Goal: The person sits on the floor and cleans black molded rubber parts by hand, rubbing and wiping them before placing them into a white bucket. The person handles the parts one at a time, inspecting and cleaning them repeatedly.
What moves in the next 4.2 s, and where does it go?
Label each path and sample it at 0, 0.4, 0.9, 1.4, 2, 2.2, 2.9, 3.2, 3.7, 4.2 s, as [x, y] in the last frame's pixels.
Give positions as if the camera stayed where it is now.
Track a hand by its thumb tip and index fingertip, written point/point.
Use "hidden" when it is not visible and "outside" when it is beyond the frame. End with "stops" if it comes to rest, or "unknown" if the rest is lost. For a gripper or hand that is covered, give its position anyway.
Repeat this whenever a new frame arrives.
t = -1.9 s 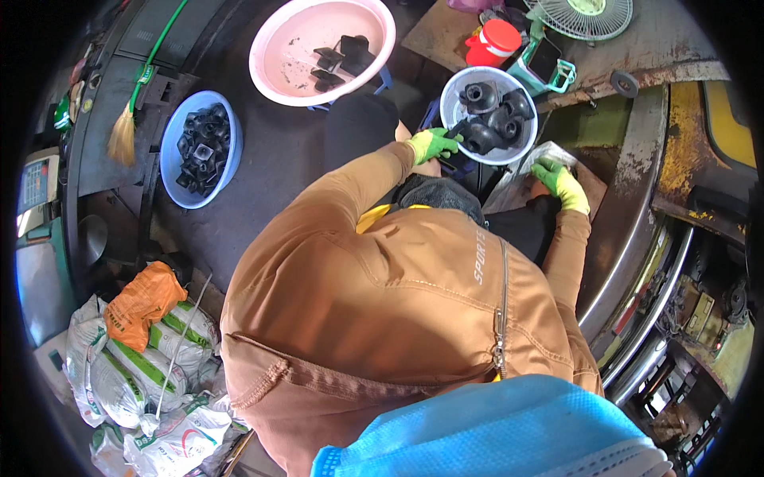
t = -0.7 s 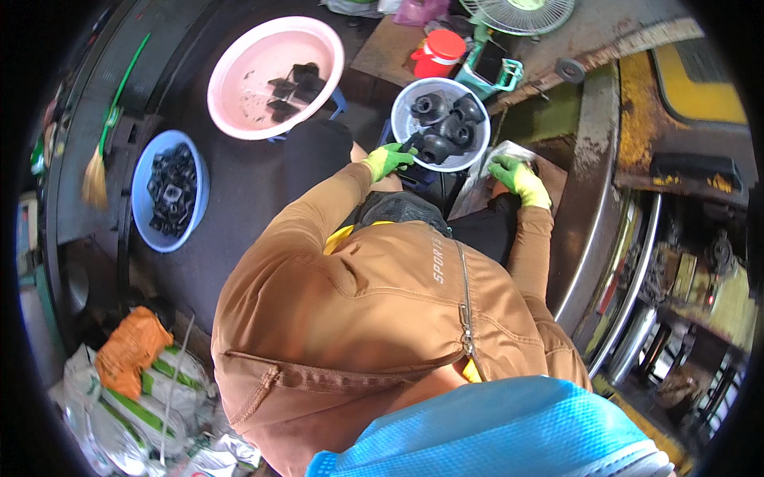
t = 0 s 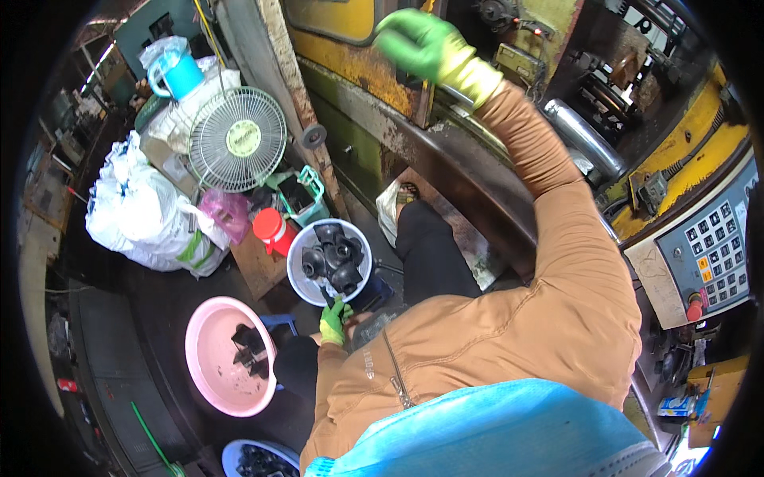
small dark trimming knife: [327, 296] [325, 298] [276, 269] [279, 257] [278, 246] [280, 246] [287, 245] [299, 222] [286, 243] [236, 379]
black rubber boot with square flange: hidden hidden hidden hidden hidden hidden hidden outside [293, 288] [258, 372]
yellow sliding machine door with window: [346, 30] [346, 30] [346, 30] [346, 30] [346, 30] [346, 30] [346, 30] [346, 30] [346, 30] [366, 29]
left hand: [340, 301]/[342, 298] [331, 298]/[336, 301] [291, 268]/[298, 262] [299, 259]/[308, 252] [299, 251]/[308, 245] [301, 248]/[309, 243] [305, 245]/[309, 239] [325, 219]/[333, 222] [309, 239]/[317, 235] [252, 379]/[256, 382]
right hand: [383, 44]/[385, 37] [617, 7]/[619, 9] [590, 42]/[591, 42] [567, 19]/[573, 20] [572, 20]/[578, 24] [573, 20]/[578, 24] [582, 27]/[585, 31] [586, 2]/[584, 5] [361, 184]/[332, 189] [393, 49]/[404, 41]

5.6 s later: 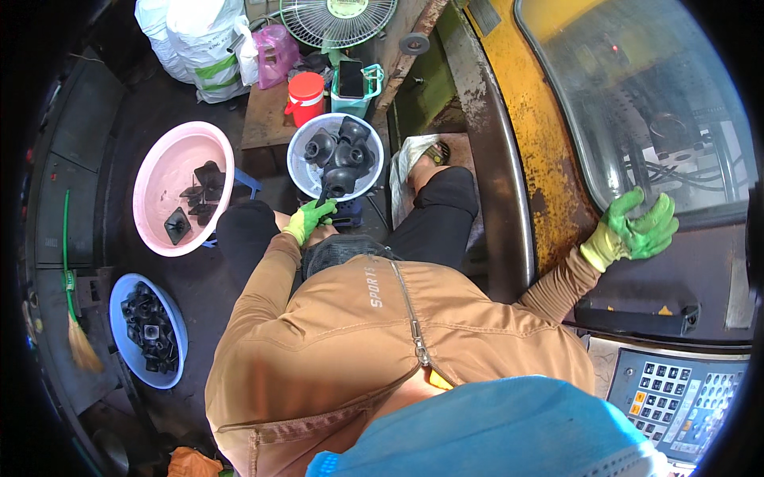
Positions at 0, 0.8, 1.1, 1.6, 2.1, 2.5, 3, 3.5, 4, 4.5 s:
small dark trimming knife: [323, 197] [319, 213] [319, 214] [316, 214] [312, 215] [312, 214] [314, 214] [313, 214] [312, 215] [314, 208]
yellow sliding machine door with window: [633, 149] [639, 169] stops
left hand: [331, 205]/[334, 205] [324, 223]/[322, 224] [325, 223]/[324, 225] [322, 222]/[321, 226] [319, 223]/[318, 225] [319, 222]/[318, 224] [319, 223]/[320, 224] [318, 225]/[318, 229] [321, 223]/[318, 228] [322, 217]/[323, 220]
right hand: [635, 182]/[663, 194] [647, 207]/[663, 211] [651, 209]/[665, 216] [649, 213]/[664, 219] [649, 222]/[664, 228] [650, 223]/[665, 228] [649, 222]/[665, 229] [649, 222]/[665, 229] [648, 220]/[664, 226] [650, 226]/[666, 230]

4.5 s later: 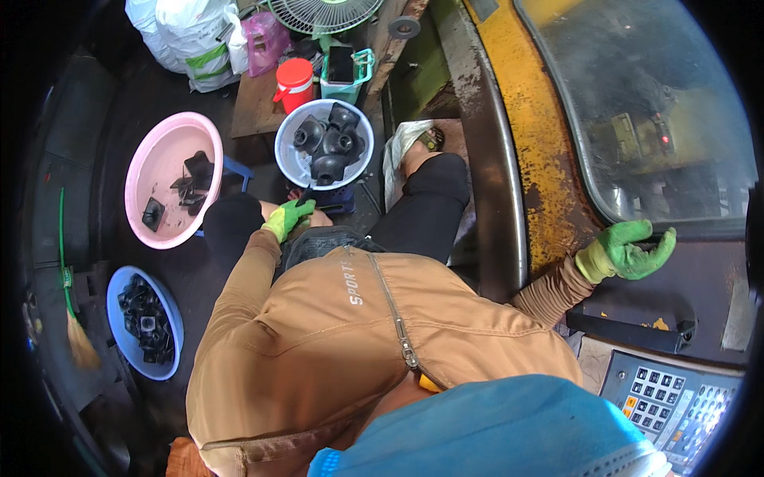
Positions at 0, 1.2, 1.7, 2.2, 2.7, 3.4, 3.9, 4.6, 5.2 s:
small dark trimming knife: [303, 197] [383, 159] [382, 191] hidden hidden hidden hidden hidden hidden
black rubber boot with square flange: [327, 169] [332, 161] [342, 162] [358, 170] [358, 180] [361, 162] [357, 174] [357, 169] [351, 206]
left hand: [312, 206]/[313, 209] [336, 164]/[321, 153] [356, 173]/[340, 136] [376, 178]/[359, 144] [366, 198]/[368, 165] [376, 176]/[360, 132] [365, 193]/[366, 163] [368, 184]/[362, 149] [356, 225]/[379, 190]
right hand: [651, 227]/[667, 232] [369, 157]/[367, 155] [379, 159]/[360, 168] [346, 169]/[344, 150] [349, 210]/[338, 177] [335, 173]/[338, 147] [342, 201]/[336, 171] [338, 187]/[337, 160] [348, 217]/[337, 180]

